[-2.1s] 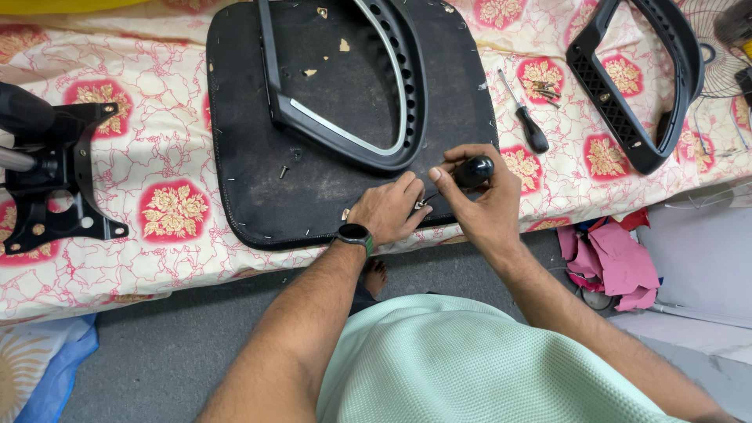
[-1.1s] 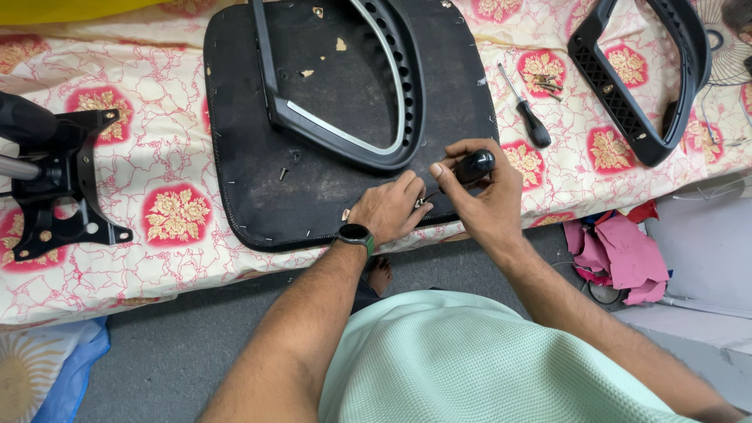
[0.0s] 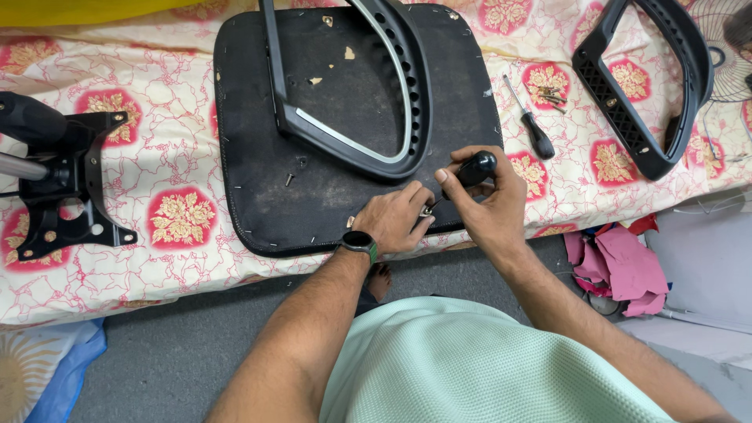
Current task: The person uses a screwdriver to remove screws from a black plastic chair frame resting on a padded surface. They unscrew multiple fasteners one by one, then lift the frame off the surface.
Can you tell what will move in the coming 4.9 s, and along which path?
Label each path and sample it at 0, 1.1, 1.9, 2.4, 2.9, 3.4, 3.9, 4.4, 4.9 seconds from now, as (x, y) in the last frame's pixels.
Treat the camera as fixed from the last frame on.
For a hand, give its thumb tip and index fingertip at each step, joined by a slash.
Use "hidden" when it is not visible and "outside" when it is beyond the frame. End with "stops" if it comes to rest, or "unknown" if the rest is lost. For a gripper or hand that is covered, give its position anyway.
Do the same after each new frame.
left hand: (429, 219)/(424, 204) (431, 215)/(420, 205) (432, 218)/(421, 205) (433, 214)/(420, 205) (432, 214)/(426, 204) (432, 207)/(433, 202) (434, 197)/(440, 190) (442, 200)/(441, 187) (441, 200)/(437, 191)
right hand: (443, 174)/(457, 158) (442, 177)/(456, 160) (443, 178)/(455, 160) (443, 177)/(455, 161) (445, 186)/(449, 157) (444, 191)/(450, 169) (440, 182)/(447, 162) (440, 183)/(449, 138) (457, 189)/(448, 151)

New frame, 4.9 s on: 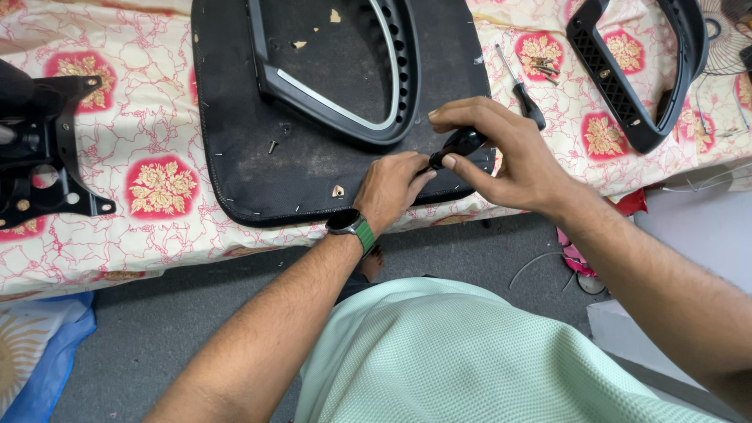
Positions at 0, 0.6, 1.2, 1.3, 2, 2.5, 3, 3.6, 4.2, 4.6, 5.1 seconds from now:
large black-handled screwdriver: (450, 152) (452, 149) (449, 158) (451, 158) (453, 154) (464, 133) (462, 117) (474, 107) (533, 123) (541, 144) (534, 147)
small metal screw: (415, 176) (418, 178) (418, 180) (414, 179) (413, 176) (382, 155) (280, 155) (265, 149) (269, 149) stops
left hand: (432, 175)/(428, 167) (422, 182)/(425, 174) (418, 189)/(422, 181) (418, 189)/(421, 179) (423, 185)/(420, 177) (393, 160)/(388, 152) (287, 154)/(280, 145) (271, 157)/(262, 146) (277, 142)/(258, 131) (444, 179)/(443, 166) (477, 183)/(481, 167)
right hand: (446, 158)/(438, 118) (466, 154)/(446, 109) (449, 140)/(445, 121) (450, 137)/(462, 136) (461, 155)/(445, 134) (489, 145)/(470, 113) (481, 99)/(481, 86) (496, 88)/(494, 76) (546, 98)/(563, 94) (549, 124)/(565, 120) (540, 131)/(557, 120)

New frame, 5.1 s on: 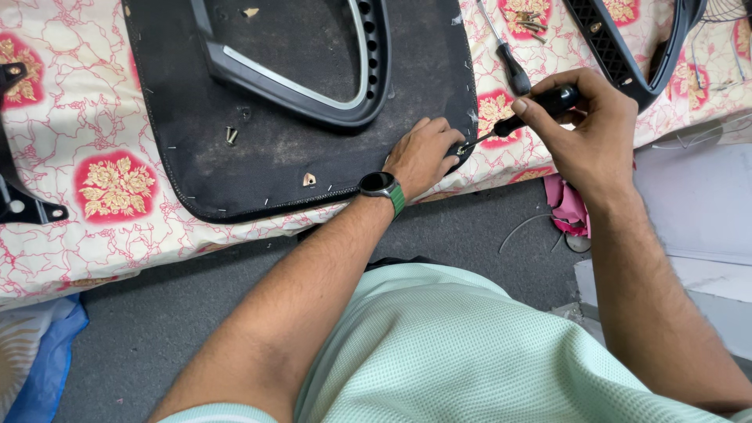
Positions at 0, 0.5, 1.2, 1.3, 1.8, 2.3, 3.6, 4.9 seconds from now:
large black-handled screwdriver: (512, 123) (505, 136) (508, 142) (507, 144) (506, 135) (507, 139) (511, 125) (500, 129)
right hand: (519, 105)/(537, 92) (508, 120)/(535, 135) (519, 159)/(499, 139) (500, 152)/(493, 135) (515, 126)/(546, 93) (526, 123)/(550, 85) (549, 117)/(557, 88) (528, 125)/(543, 99)

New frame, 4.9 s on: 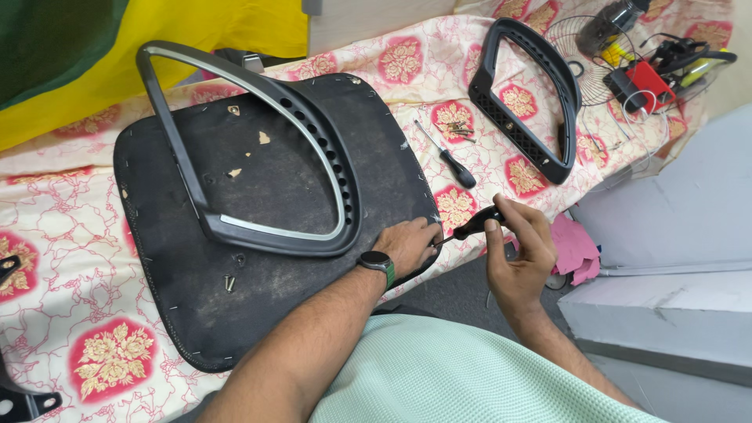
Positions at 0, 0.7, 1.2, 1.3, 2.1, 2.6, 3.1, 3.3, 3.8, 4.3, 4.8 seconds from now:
right hand: (489, 221)/(494, 201) (498, 215)/(502, 199) (472, 216)/(479, 199) (470, 215)/(478, 198) (476, 217)/(483, 197) (490, 218)/(491, 192) (476, 217)/(479, 200) (485, 215)/(484, 189) (473, 213)/(476, 195) (474, 213)/(478, 197) (482, 210)/(482, 187)

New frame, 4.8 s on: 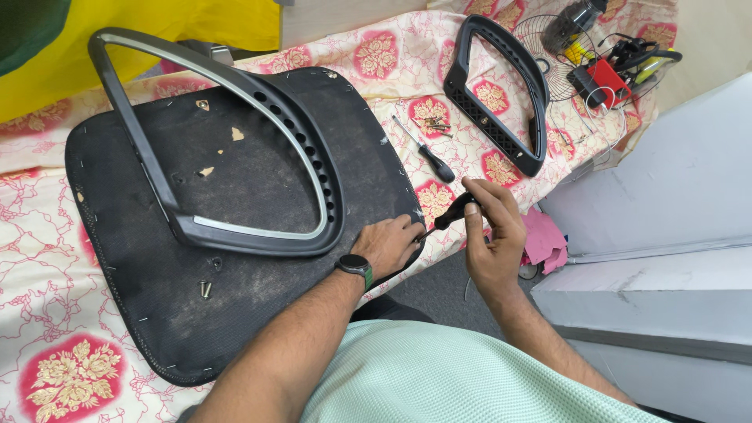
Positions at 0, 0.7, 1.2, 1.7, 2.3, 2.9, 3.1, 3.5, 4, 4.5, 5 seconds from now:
large black-handled screwdriver: (447, 219) (444, 232) (441, 226) (441, 223) (444, 223) (449, 226) (453, 226) (455, 226) (444, 236) (446, 228) (458, 213)
right hand: (466, 206)/(466, 184) (455, 221)/(461, 206) (457, 217)/(461, 198) (457, 217)/(462, 192) (462, 215)/(465, 187) (468, 212)/(471, 193) (476, 213)/(478, 189) (474, 216)/(481, 190) (451, 224)/(453, 207) (449, 218)/(447, 200) (480, 190)/(463, 177)

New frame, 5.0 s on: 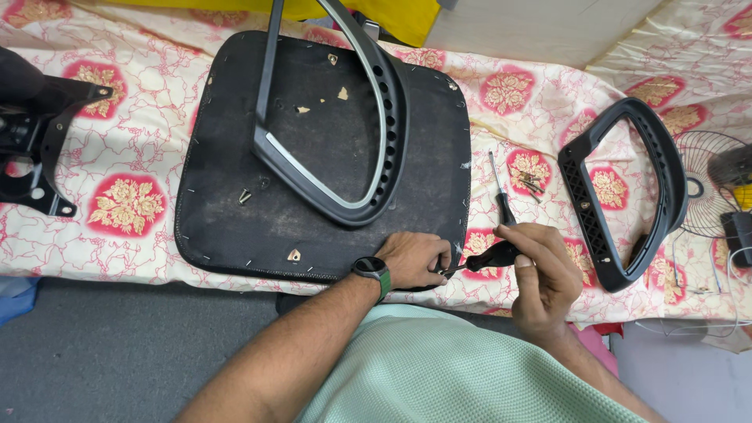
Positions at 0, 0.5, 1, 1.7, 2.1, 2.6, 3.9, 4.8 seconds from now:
right hand: (517, 250)/(506, 229) (494, 243)/(507, 215) (491, 242)/(499, 229) (513, 247)/(514, 226) (495, 247)/(513, 220) (503, 253)/(518, 233) (495, 250)/(527, 218) (491, 256)/(495, 236)

